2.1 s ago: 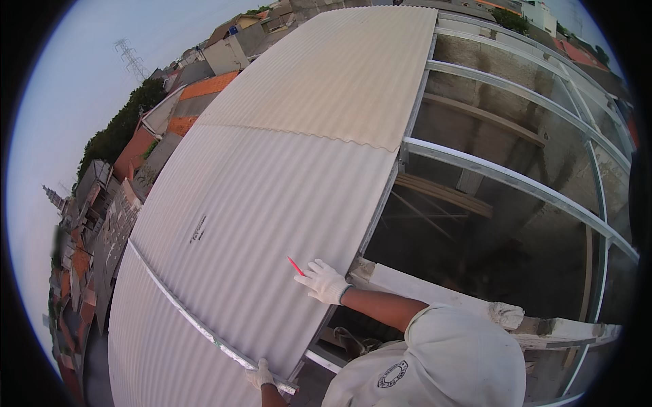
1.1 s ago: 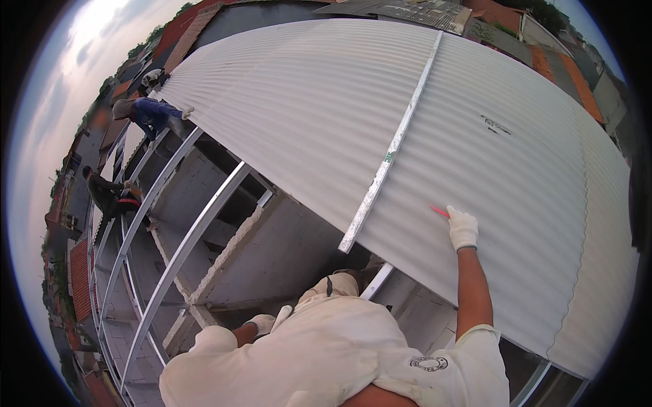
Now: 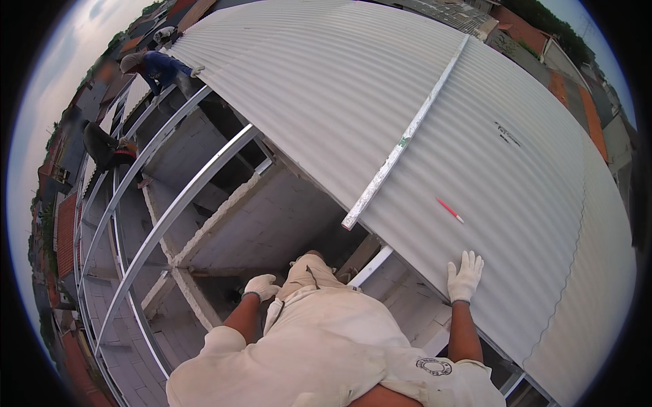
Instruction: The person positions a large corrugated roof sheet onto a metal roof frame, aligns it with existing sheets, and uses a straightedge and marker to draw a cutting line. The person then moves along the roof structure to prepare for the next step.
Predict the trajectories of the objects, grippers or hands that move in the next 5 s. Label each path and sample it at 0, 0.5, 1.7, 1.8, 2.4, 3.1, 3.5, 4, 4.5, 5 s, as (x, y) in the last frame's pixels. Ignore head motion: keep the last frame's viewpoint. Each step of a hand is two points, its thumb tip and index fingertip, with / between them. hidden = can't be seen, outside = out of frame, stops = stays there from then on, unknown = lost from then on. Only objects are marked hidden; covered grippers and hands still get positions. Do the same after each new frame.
left hand: (280, 287)/(273, 280) (373, 275)/(366, 262) (369, 265)/(358, 255) (370, 264)/(359, 254) (374, 280)/(366, 265) (380, 284)/(371, 269) (378, 298)/(374, 291) (332, 330)/(323, 320) (331, 333)/(322, 324) (335, 333)/(328, 326)
right hand: (450, 264)/(465, 252) (449, 265)/(463, 254) (448, 266)/(461, 256) (448, 265)/(461, 255) (479, 272)/(494, 261) (465, 258)/(476, 243) (371, 281)/(354, 266) (376, 278)/(373, 276) (380, 276)/(377, 274) (380, 275)/(379, 272)

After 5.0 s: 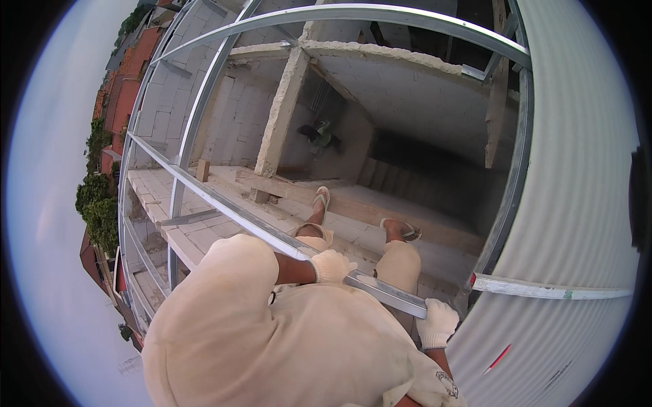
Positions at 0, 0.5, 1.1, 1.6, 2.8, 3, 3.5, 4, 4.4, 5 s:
left hand: (343, 284)/(348, 269) (301, 259)/(320, 241) (248, 226)/(258, 217) (254, 219)/(261, 218) (214, 202)/(220, 196) (213, 200)/(219, 197) (212, 193)/(216, 192) (197, 169)/(200, 152) (192, 146)/(192, 138) (205, 143)/(207, 144)
right hand: (424, 309)/(427, 307) (427, 312)/(434, 307) (376, 303)/(401, 286) (320, 269)/(338, 255) (314, 264)/(323, 247) (298, 253)/(303, 237) (301, 255)/(307, 238) (296, 247)/(300, 234) (290, 248)/(306, 234) (243, 213)/(249, 205)

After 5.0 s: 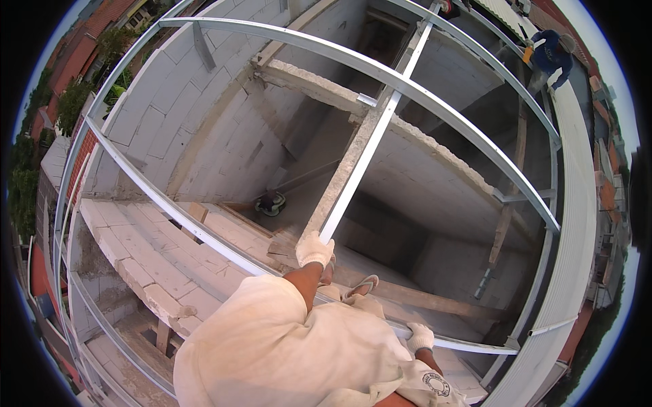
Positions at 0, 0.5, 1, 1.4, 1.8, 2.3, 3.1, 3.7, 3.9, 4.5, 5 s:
left hand: (333, 242)/(317, 237) (328, 242)/(315, 236) (322, 240)/(309, 236) (321, 240)/(308, 235) (323, 246)/(308, 232) (297, 265)/(286, 265) (294, 270)/(305, 253) (293, 267)/(304, 249) (292, 267)/(304, 249) (289, 273)/(298, 253) (311, 280)/(301, 264)
right hand: (408, 335)/(407, 324) (405, 338)/(403, 327) (400, 334)/(397, 325) (398, 331)/(395, 324) (401, 332)/(399, 319) (399, 325)/(400, 318) (399, 378)/(416, 391) (350, 385)/(347, 404) (349, 384)/(347, 404) (396, 356)/(413, 371) (411, 308)/(410, 312)

